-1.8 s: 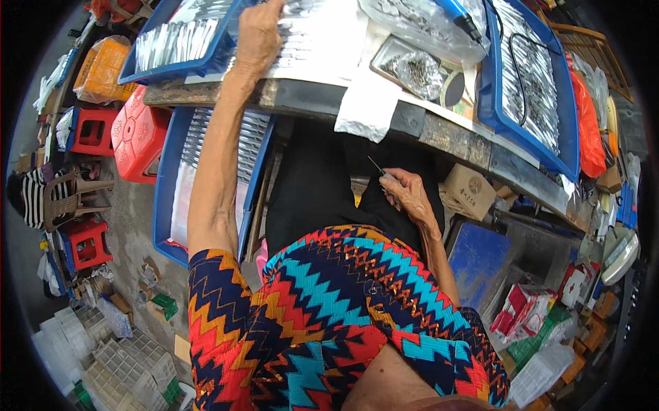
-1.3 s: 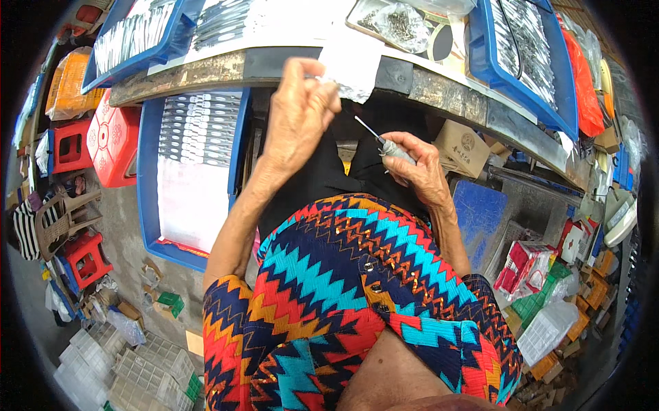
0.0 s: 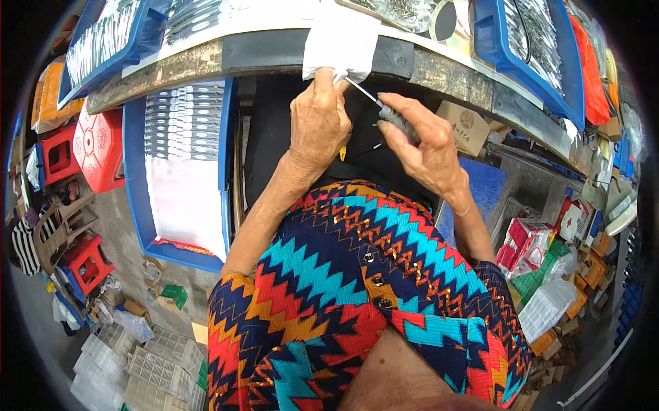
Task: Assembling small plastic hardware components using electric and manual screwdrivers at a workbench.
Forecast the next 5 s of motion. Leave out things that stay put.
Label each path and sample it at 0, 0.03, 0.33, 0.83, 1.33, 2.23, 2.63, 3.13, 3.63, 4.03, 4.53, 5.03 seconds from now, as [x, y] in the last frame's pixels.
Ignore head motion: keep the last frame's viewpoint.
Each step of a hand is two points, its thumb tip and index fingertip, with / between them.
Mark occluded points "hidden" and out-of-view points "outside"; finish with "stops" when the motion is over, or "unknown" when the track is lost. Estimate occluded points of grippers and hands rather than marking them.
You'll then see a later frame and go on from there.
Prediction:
manual screwdriver with gray wrapped handle: [387, 112] [387, 113] [377, 97] [378, 109] [383, 105] [386, 118] [376, 113] [379, 117] [375, 113] [373, 109] [378, 114] [373, 104]
right hand: [386, 127]/[384, 100] [387, 127]/[385, 99] [400, 126]/[380, 91] [383, 129]/[372, 100] [382, 121]/[376, 91] [386, 112]/[372, 104] [370, 126]/[368, 102] [376, 122]/[367, 109] [378, 114]/[363, 98] [371, 119]/[364, 98] [369, 123]/[363, 96] [380, 130]/[363, 98]

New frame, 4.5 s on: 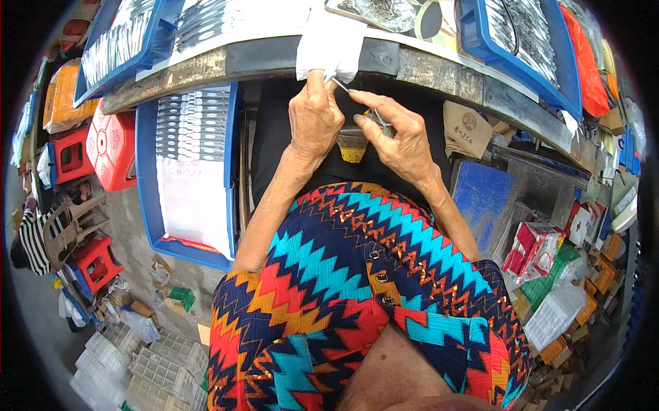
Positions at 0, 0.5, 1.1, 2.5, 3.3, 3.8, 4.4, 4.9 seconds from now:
manual screwdriver with gray wrapped handle: [369, 111] [364, 102] [373, 112] [368, 114] [346, 128] [322, 129] [318, 134] [312, 136]
white plastic and metal compass-like component: [329, 76] [334, 77] [331, 75] [332, 79] [291, 122] [300, 136] [301, 144] [295, 150]
left hand: [331, 81]/[326, 80] [334, 85]/[330, 79] [331, 83]/[327, 84] [330, 84]/[327, 80] [300, 112]/[303, 107] [292, 118]/[297, 117] [308, 146]/[307, 148] [302, 153]/[305, 158]
right hand: [361, 120]/[354, 95] [372, 126]/[353, 96] [372, 106]/[354, 96] [374, 105]/[355, 96] [341, 137]/[332, 133] [312, 146]/[313, 135] [315, 151]/[311, 137] [310, 154]/[307, 143]

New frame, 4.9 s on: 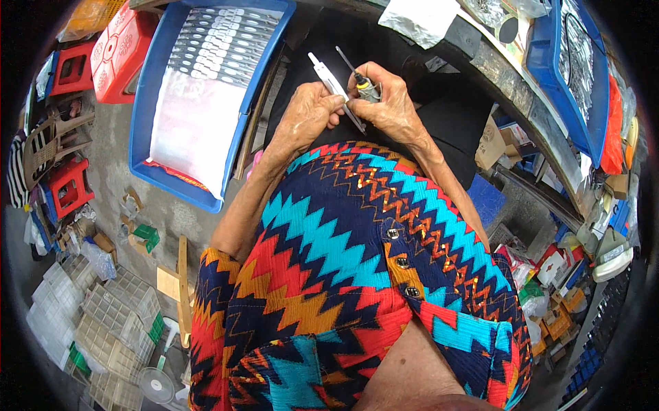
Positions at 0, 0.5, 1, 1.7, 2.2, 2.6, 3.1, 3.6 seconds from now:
manual screwdriver with gray wrapped handle: [362, 83] [355, 82] [348, 75] [356, 90] [359, 88] [362, 89] [361, 89] [370, 97]
white plastic and metal compass-like component: [337, 92] [328, 94] [286, 86] [222, 89] [221, 85] [223, 84] [223, 84] hidden
left hand: [341, 98]/[341, 105] [334, 100]/[334, 110] [294, 91]/[294, 94] [226, 88]/[223, 94] [228, 84]/[231, 92] [219, 88]/[206, 87] [222, 88]/[209, 83] [227, 48]/[222, 39]
right hand: [354, 100]/[354, 88] [345, 103]/[347, 89] [331, 93]/[335, 85] [345, 107]/[346, 100] [347, 103]/[348, 96] [348, 103]/[349, 98] [347, 103]/[348, 96] [357, 107]/[357, 103]

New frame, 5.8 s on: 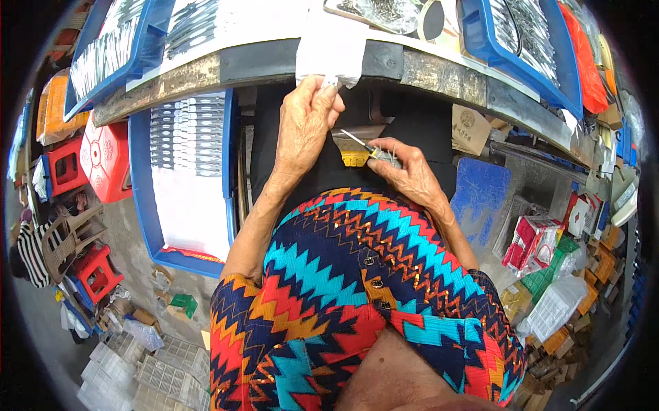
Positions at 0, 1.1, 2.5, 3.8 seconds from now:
manual screwdriver with gray wrapped handle: [375, 153] [374, 116] [371, 111] [368, 113]
left hand: [333, 86]/[339, 98] [335, 87]/[332, 91] [333, 87]/[328, 90] [327, 87]/[321, 86]
right hand: [374, 163]/[370, 147] [379, 133]/[372, 98] [372, 126]/[367, 107] [367, 121]/[357, 107]

